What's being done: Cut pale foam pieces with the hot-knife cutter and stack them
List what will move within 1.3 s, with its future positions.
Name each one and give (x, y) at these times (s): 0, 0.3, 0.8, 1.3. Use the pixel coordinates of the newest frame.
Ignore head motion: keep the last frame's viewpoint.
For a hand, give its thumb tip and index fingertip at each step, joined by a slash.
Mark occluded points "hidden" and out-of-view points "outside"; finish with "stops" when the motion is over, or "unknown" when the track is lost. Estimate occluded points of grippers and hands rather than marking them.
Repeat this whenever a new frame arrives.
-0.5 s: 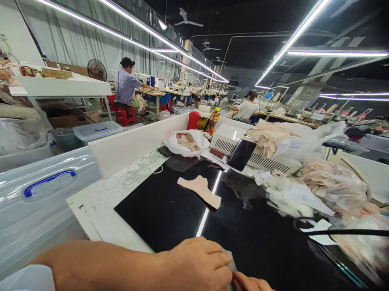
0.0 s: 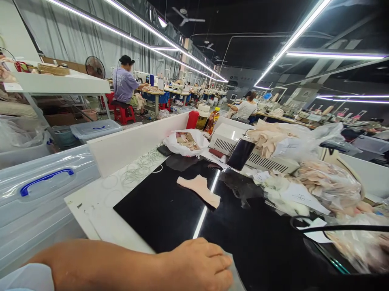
left hand: outside/(222, 276) outside/(225, 275) (232, 281)/(227, 276) (232, 286)/(226, 275)

